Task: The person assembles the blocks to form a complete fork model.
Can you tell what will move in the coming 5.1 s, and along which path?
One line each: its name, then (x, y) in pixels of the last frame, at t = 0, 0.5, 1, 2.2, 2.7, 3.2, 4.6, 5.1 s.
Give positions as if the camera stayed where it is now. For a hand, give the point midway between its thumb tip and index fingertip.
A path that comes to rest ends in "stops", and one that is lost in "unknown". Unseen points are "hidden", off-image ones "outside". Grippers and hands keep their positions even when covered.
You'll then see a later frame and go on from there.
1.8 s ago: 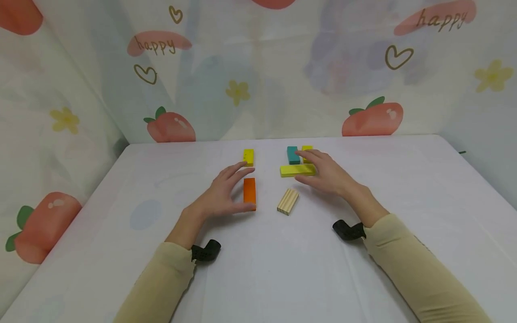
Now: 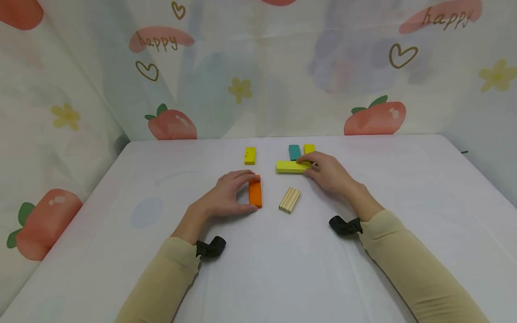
long orange block: (255, 192) (265, 191) (271, 192) (275, 192) stops
long yellow block: (293, 167) (287, 167) (282, 166) (275, 168) stops
left hand: (268, 193) (277, 192) (283, 192) (283, 197) stops
right hand: (310, 167) (303, 167) (297, 167) (293, 169) stops

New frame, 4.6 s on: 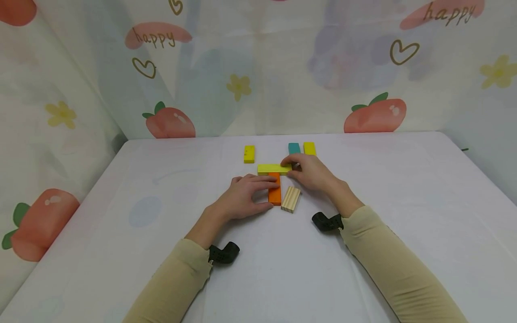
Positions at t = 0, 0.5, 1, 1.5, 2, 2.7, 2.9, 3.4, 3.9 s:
left hand: (285, 196) (285, 196) (284, 193) (281, 186) (285, 180) (287, 182) stops
right hand: (294, 170) (294, 170) (295, 168) (297, 169) (300, 181) (298, 197) (298, 200) (298, 202) (301, 199)

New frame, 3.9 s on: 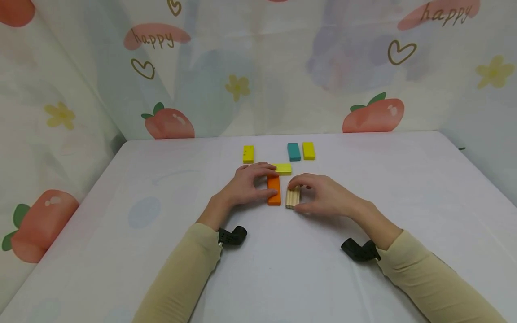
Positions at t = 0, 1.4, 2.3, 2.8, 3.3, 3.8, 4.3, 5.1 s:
striped natural wood block: (292, 196) (291, 204) (280, 221) (280, 222) (279, 222) (278, 219) stops
right hand: (301, 198) (299, 205) (291, 223) (289, 225) (289, 225) (288, 223) stops

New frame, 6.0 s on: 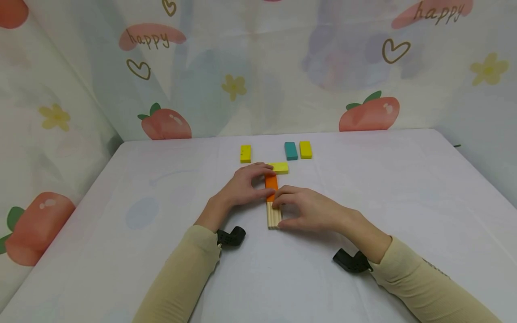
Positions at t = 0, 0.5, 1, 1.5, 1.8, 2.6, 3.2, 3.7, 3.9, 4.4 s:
right hand: (285, 218) (285, 218) (286, 209) (293, 192) (297, 179) (307, 152) (308, 148) (311, 151) stops

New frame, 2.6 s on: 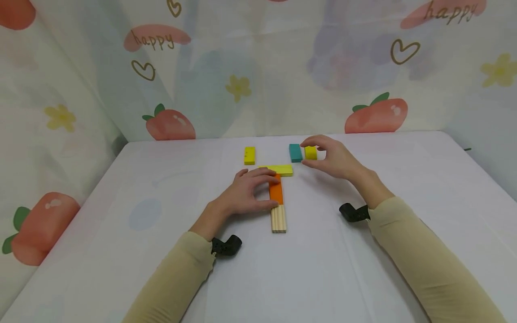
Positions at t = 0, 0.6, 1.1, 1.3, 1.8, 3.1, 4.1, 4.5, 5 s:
short yellow block: (311, 153) (311, 153) (311, 152) (310, 152) (309, 153) (300, 154) (292, 156) stops
short teal block: (296, 153) (296, 153) (296, 153) (296, 153) (296, 153) (289, 154) (281, 155) stops
right hand: (312, 154) (313, 150) (316, 153) (316, 153) (316, 154) (307, 155) (300, 157) stops

